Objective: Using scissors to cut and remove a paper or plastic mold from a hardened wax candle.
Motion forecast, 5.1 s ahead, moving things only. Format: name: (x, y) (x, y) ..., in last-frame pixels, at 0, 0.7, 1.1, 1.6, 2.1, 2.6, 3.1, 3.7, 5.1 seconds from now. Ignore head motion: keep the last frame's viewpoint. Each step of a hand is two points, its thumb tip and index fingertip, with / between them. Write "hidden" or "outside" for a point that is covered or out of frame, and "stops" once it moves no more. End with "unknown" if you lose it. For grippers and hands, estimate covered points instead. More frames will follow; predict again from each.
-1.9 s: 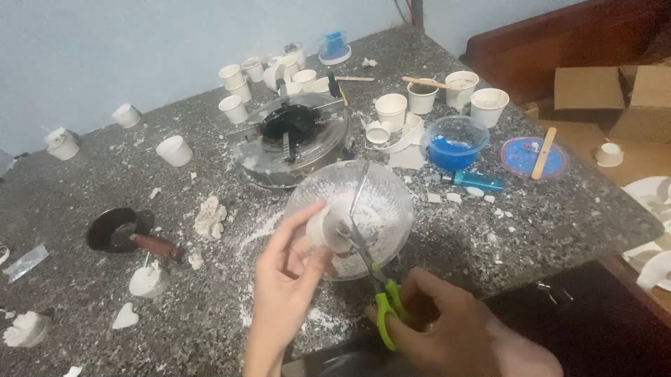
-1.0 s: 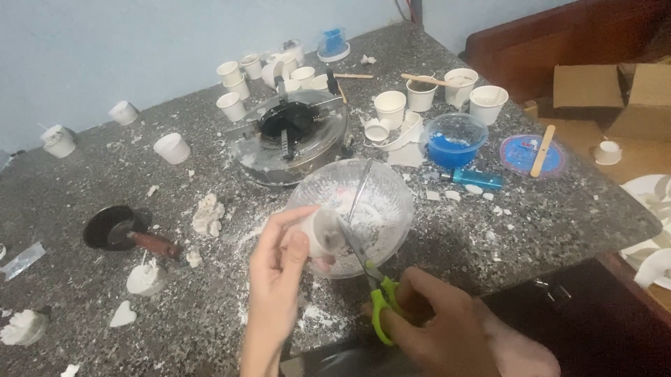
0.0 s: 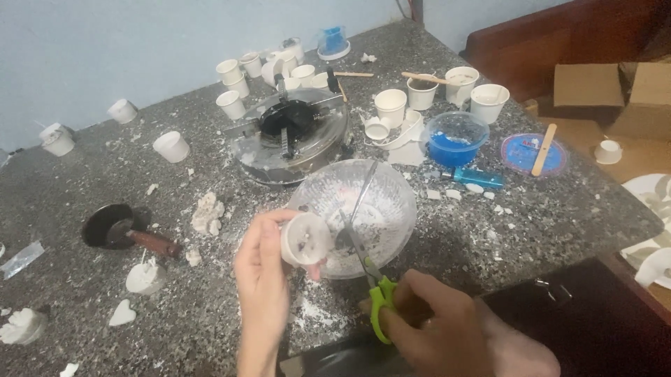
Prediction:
green-handled scissors: (373, 276) (386, 275) (358, 296) (353, 294) (331, 258) (339, 220) (402, 230) (387, 215) (395, 186)
white wax candle in small cup mold: (305, 240) (310, 237) (301, 228) (298, 233) (272, 215) (284, 167) (315, 178) (319, 149) (296, 137)
left hand: (273, 224)/(306, 221) (283, 229)/(311, 212) (286, 230)/(299, 201) (278, 237)/(297, 212) (248, 224)/(262, 202) (258, 160)/(288, 141) (334, 190)/(303, 151) (355, 168)/(320, 120) (335, 143)/(308, 110)
right hand: (377, 313)/(401, 322) (375, 312)/(394, 324) (358, 330)/(399, 339) (368, 318)/(407, 320) (350, 277)/(380, 275) (339, 247)/(347, 259) (395, 260)/(401, 246) (390, 255)/(407, 245) (391, 218)/(404, 227)

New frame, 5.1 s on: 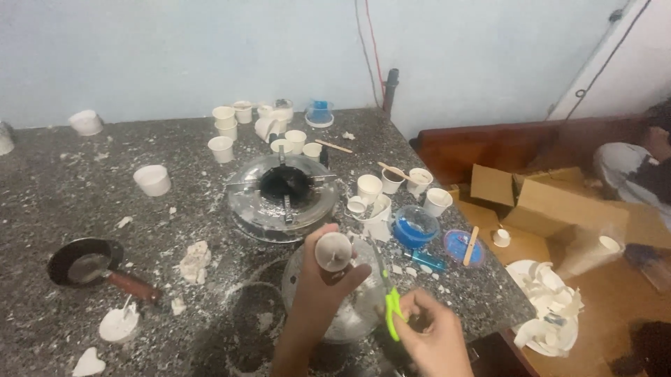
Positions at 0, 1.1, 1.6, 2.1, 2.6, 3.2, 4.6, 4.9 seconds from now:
green-handled scissors: (389, 290) (342, 251) (347, 245) (352, 251) (358, 258) (364, 263) (352, 254) (355, 253)
white wax candle in small cup mold: (333, 252) (292, 248) (299, 249) (310, 257) (316, 258) (317, 258) (300, 256) (302, 255)
left hand: (368, 269)/(340, 229) (283, 239)/(300, 236) (331, 259)/(310, 234) (342, 256)/(324, 248) (348, 264)/(329, 247) (335, 264)/(328, 246) (335, 254)/(318, 244) (336, 254)/(316, 238)
right hand: (384, 313)/(394, 323) (366, 275)/(391, 255) (372, 273)/(390, 242) (369, 277)/(398, 256) (378, 294)/(400, 256) (416, 271)/(419, 285) (374, 284)/(406, 265) (377, 287)/(406, 258)

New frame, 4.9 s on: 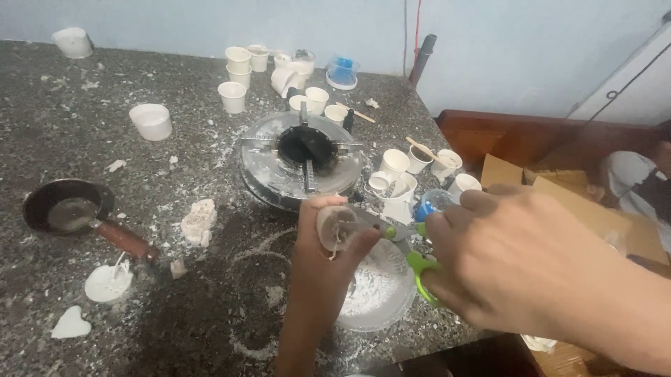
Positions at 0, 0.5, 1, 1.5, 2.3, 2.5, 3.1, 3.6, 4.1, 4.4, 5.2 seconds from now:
green-handled scissors: (397, 234) (396, 233) (409, 241) (407, 236) (404, 226) (405, 229) (406, 240) (408, 237) (419, 199) (426, 195) (438, 231)
white wax candle in small cup mold: (337, 228) (342, 230) (358, 236) (360, 234) (347, 226) (345, 229) (351, 237) (356, 243) (359, 236) (360, 236) (353, 237)
left hand: (379, 233)/(352, 211) (377, 233)/(357, 218) (394, 237)/(371, 217) (390, 234)/(371, 221) (387, 236)/(366, 208) (383, 236)/(365, 204) (387, 247)/(374, 216) (404, 259)/(381, 225) (388, 269)/(352, 212) (379, 254)/(355, 219) (381, 264)/(373, 217)
right hand: (422, 276)/(461, 247) (417, 274)/(463, 256) (470, 269)/(486, 275) (470, 249)/(482, 282) (431, 261)/(478, 238) (437, 259)/(485, 247) (450, 251)/(478, 266) (436, 251)/(483, 262) (449, 223)/(488, 230) (460, 212)/(491, 229) (469, 246)/(480, 247)

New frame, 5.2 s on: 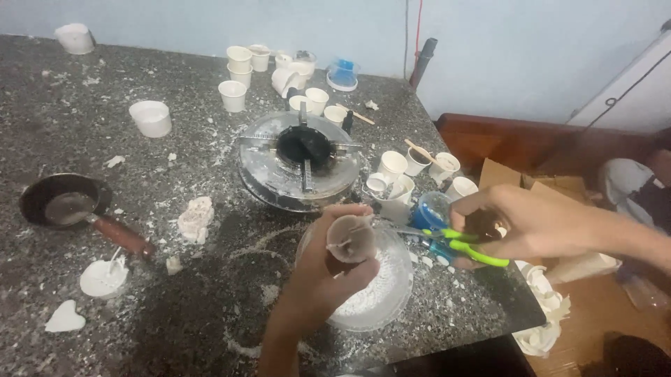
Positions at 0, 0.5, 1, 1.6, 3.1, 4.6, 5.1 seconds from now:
green-handled scissors: (437, 236) (444, 247) (436, 248) (442, 255) (430, 250) (441, 253) (436, 247)
white wax candle in small cup mold: (351, 240) (353, 257) (362, 257) (365, 268) (362, 260) (351, 256) (362, 258)
left hand: (379, 267)/(373, 220) (394, 280)/(381, 240) (400, 279)/(391, 242) (405, 300)/(402, 255) (398, 287)/(398, 227) (385, 281)/(382, 217) (394, 285)/(394, 221)
right hand: (468, 251)/(478, 252) (466, 279)/(477, 263) (469, 267)/(472, 262) (477, 265)/(476, 274) (451, 283)/(492, 246) (461, 286)/(486, 273) (467, 258)/(479, 270)

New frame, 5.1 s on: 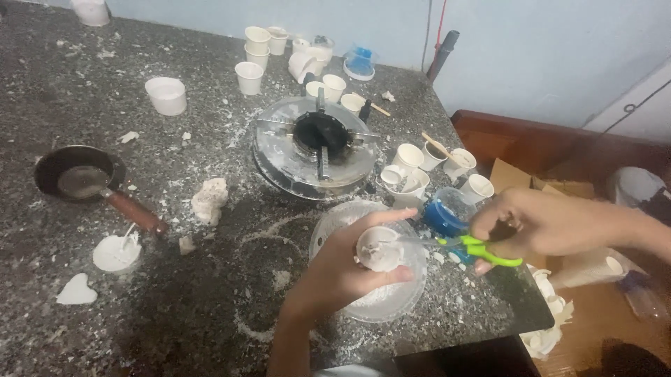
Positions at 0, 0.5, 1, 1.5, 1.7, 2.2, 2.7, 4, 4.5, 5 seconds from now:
green-handled scissors: (452, 243) (466, 244) (448, 239) (460, 260) (460, 267) (457, 263) (451, 264) (456, 270) (458, 272) (462, 268)
white wax candle in small cup mold: (380, 249) (383, 243) (378, 225) (385, 260) (383, 270) (380, 271) stops
left hand: (412, 279)/(414, 214) (417, 270)/(415, 211) (408, 247)/(396, 203) (398, 287)/(418, 259) (417, 306)/(426, 271) (413, 299)/(430, 266) (411, 295)/(425, 249) (413, 292)/(436, 240) (412, 300)/(435, 246) (413, 302)/(436, 246)
right hand: (483, 256)/(495, 269) (485, 280)/(502, 273) (460, 273)/(487, 271) (492, 285)/(505, 276) (489, 291)/(498, 283) (483, 283)/(514, 250) (470, 295)/(512, 253) (475, 290)/(520, 270) (489, 285)/(513, 294) (481, 278)/(524, 290)

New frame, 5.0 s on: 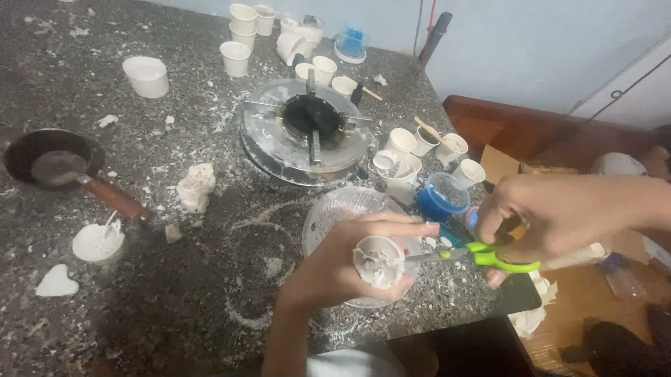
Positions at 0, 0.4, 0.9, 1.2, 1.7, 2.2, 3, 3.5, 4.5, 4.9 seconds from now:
green-handled scissors: (457, 253) (455, 253) (466, 234) (435, 245) (419, 251) (417, 248) (414, 247) (424, 246) (404, 286) (399, 297)
white wax candle in small cup mold: (379, 262) (379, 260) (350, 224) (348, 218) (354, 223) (356, 219) (352, 225) (343, 218) (364, 215) (379, 223)
left hand: (410, 288)/(433, 231) (413, 282)/(433, 242) (390, 231)/(378, 211) (380, 218)/(369, 201) (383, 225)/(374, 208) (396, 232)/(372, 201) (372, 254)/(369, 208) (371, 241)/(352, 192) (378, 239)/(359, 187) (388, 245)/(382, 198)
right hand: (477, 263)/(519, 274) (482, 292)/(513, 273) (483, 268)/(520, 250) (445, 279)/(464, 273) (427, 287)/(442, 284) (427, 280)/(442, 281) (418, 280)/(452, 277) (429, 278)/(440, 284) (398, 311)/(408, 328) (388, 316)/(404, 330)

